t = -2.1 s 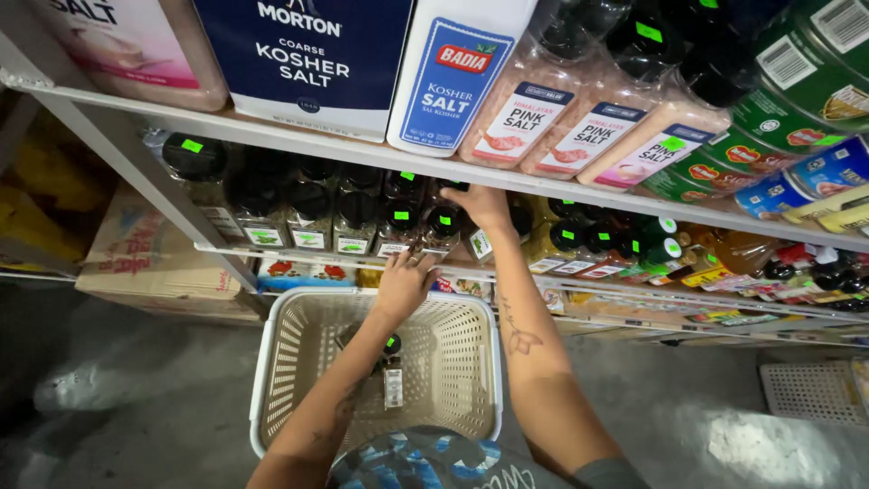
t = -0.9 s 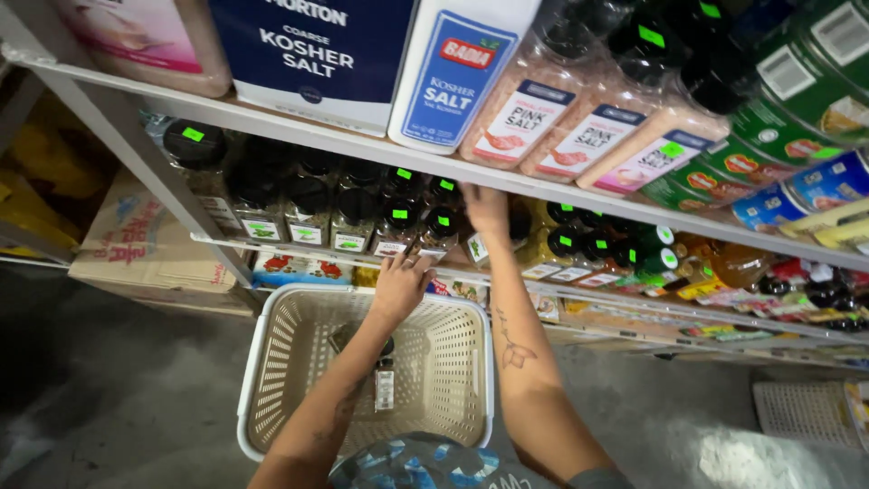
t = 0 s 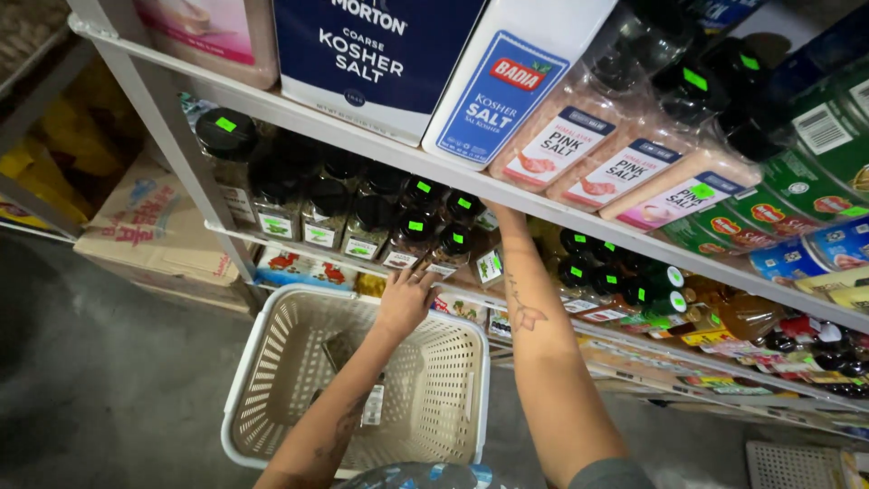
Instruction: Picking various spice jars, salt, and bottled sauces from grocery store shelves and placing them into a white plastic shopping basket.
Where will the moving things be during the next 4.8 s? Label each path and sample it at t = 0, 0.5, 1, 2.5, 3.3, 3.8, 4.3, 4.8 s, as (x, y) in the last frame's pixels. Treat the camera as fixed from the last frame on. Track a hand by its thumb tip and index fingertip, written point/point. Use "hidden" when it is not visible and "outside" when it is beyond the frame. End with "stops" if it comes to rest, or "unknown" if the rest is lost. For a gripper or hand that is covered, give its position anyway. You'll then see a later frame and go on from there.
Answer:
cinnamon sticks jar with black lid: (449, 249) (449, 249) (450, 245) (438, 213) stops
cinnamon sticks jar with black lid: (372, 403) (372, 403) (372, 403) (372, 403) (354, 392) (377, 356) (456, 295) (448, 266)
basil jar with plain black lid: (492, 264) (511, 259) (504, 266) stops
left hand: (437, 289)/(434, 276) (439, 289)/(436, 276) (434, 291)/(433, 274) (338, 358)/(332, 363) (328, 378)/(322, 380) (377, 387)/(386, 366) (426, 318)/(419, 278) (419, 309)/(411, 268)
right hand: (477, 167)/(485, 149) (489, 258)/(502, 234) (445, 273)/(460, 257) (397, 375)/(395, 365) (357, 396)/(381, 372) (405, 357)/(395, 325) (437, 306)/(471, 267) (429, 284)/(463, 249)

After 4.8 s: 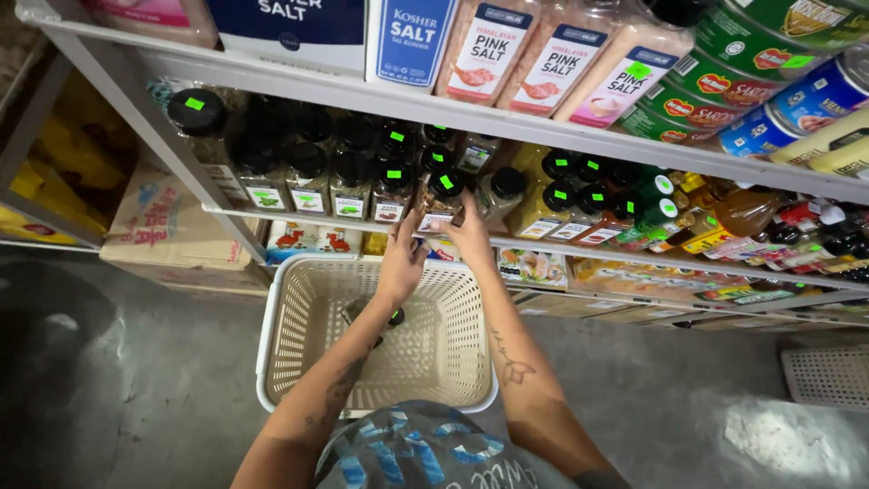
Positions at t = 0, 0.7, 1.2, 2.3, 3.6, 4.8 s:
cinnamon sticks jar with black lid: (440, 198) (436, 199) (434, 199) (434, 195) (451, 217) (451, 217)
basil jar with plain black lid: (498, 194) (498, 194) (498, 194) (498, 194) (505, 217) (443, 327)
left hand: (425, 247)/(410, 210) (428, 249)/(413, 214) (388, 207)/(391, 171) (392, 208)/(390, 172) (439, 247)/(449, 217) (444, 326)/(433, 298)
right hand: (432, 224)/(460, 185) (423, 230)/(457, 187) (420, 228)/(454, 178) (417, 224)/(460, 182) (490, 232)/(524, 198) (453, 305)/(458, 290)

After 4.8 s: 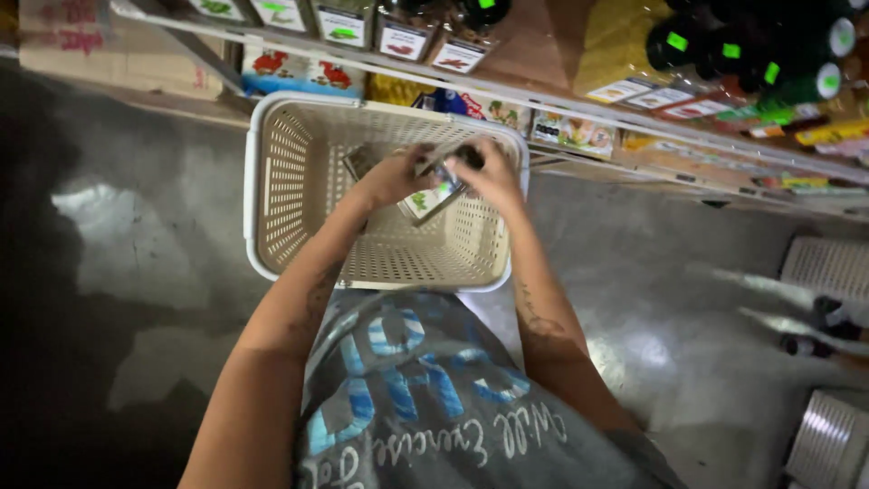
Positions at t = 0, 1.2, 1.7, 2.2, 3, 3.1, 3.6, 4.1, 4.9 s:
basil jar with plain black lid: (437, 186) (427, 227) (431, 224) (440, 184) (422, 207) stops
basil jar with green-stickered black lid: outside outside outside outside outside outside outside (437, 154) (305, 158)
basil jar with plain black lid: hidden (364, 195) (374, 197) (377, 179) (363, 206) stops
left hand: (438, 186)/(431, 147) (357, 194)/(355, 166) (352, 206)/(368, 175) (375, 187)/(372, 149) (370, 211)/(367, 190) (366, 211)/(363, 192) (439, 152)/(434, 103) (451, 157)/(422, 100) (314, 182)/(286, 142)
right hand: (453, 160)/(464, 141) (437, 231)/(440, 204) (437, 229)/(442, 202) (434, 192)/(446, 163) (432, 76)/(436, 62) outside outside outside (412, 188)/(432, 148)

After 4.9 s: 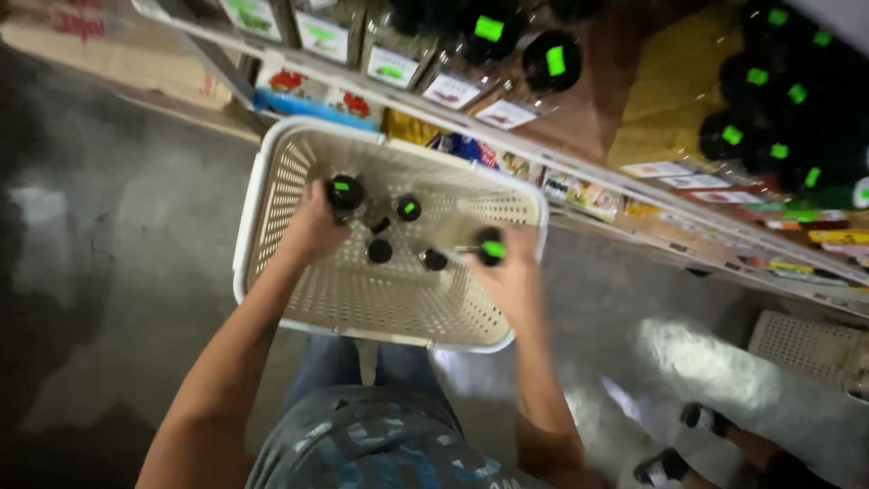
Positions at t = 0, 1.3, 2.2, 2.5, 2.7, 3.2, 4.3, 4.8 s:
basil jar with green-stickered black lid: (342, 200) hidden (323, 224) stops
basil jar with green-stickered black lid: (478, 249) (396, 265) stops
basil jar with green-stickered black lid: (407, 209) (407, 209) (418, 210) (416, 211) (416, 218) (461, 240) (599, 49) (591, 34)
basil jar with green-stickered black lid: (373, 217) (367, 220) (362, 206) (359, 203) (352, 202) (365, 219) (540, 202) (614, 179)
left hand: (348, 226)/(326, 181) (338, 217)/(356, 183) (362, 223)/(352, 179) (356, 219)/(348, 181) (349, 219)/(343, 185) (360, 230)/(361, 195) (519, 242)/(521, 154) (584, 224)/(592, 124)
right hand: (467, 261)/(494, 226) (386, 220)/(388, 207) (406, 216)/(398, 199) (408, 223)/(416, 193) (416, 220)/(425, 197) (498, 238)/(500, 206) (593, 57)/outside (568, 215)/(623, 143)

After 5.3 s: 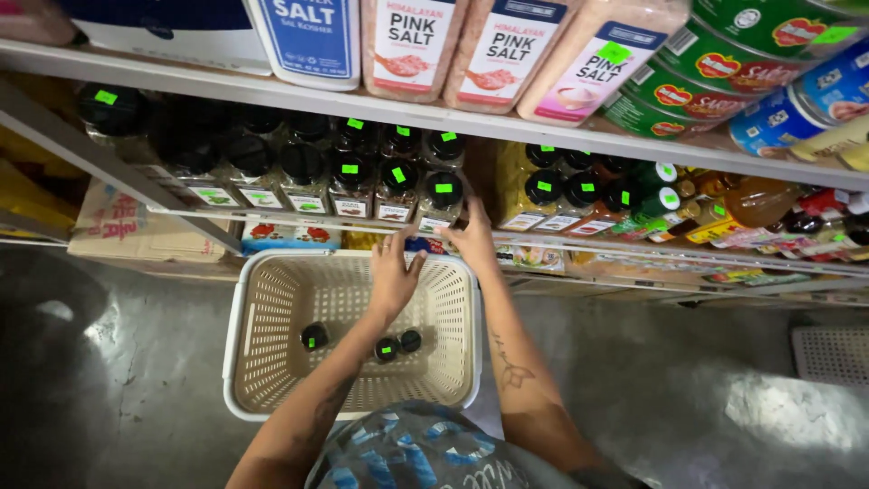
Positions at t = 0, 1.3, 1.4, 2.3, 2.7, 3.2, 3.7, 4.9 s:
basil jar with green-stickered black lid: (316, 337) hidden hidden (335, 327) (388, 292) (402, 290) (405, 293) (406, 301)
left hand: (424, 255)/(410, 229) (310, 297)/(313, 306) (295, 324)/(293, 328) (340, 362)/(326, 314) (399, 330)/(359, 272) (413, 326)/(378, 269) (414, 324)/(386, 256) (409, 327)/(392, 266)
right hand: (434, 230)/(463, 192) (397, 303)/(390, 289) (351, 340)/(344, 331) (350, 331)/(346, 296) (420, 296)/(418, 281) (430, 307)/(434, 289) (421, 325)/(426, 305) (424, 314)/(431, 308)

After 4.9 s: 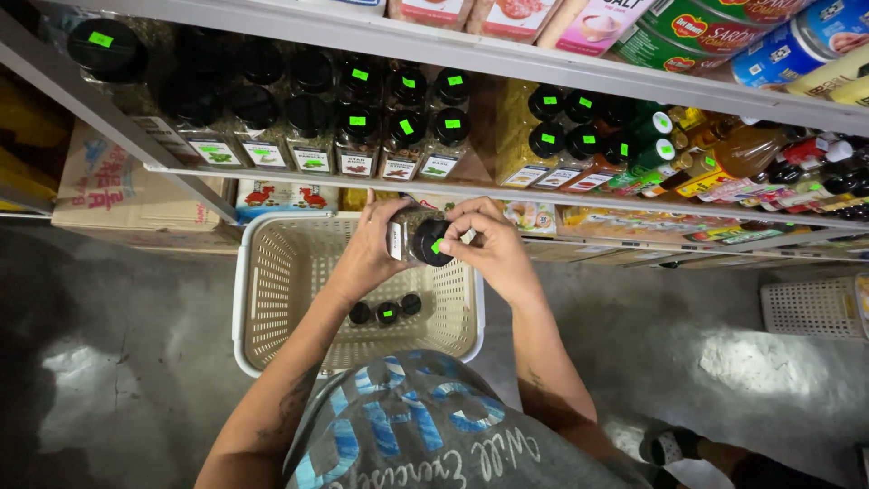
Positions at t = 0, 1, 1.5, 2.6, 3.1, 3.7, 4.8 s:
basil jar with green-stickered black lid: (421, 239) (422, 234) (434, 223) (448, 219) (438, 227) (436, 227) (440, 239)
left hand: (425, 265)/(406, 201) (417, 243)/(419, 205) (404, 200)/(418, 186) (436, 252)/(417, 187) (431, 237)/(417, 182) (432, 233)/(417, 183) (431, 273)/(428, 204)
right hand: (443, 247)/(450, 241) (479, 200)/(469, 191) (448, 234)/(457, 196) (442, 253)/(467, 188) (449, 248)/(464, 195) (451, 238)/(461, 197) (464, 243)/(466, 228)

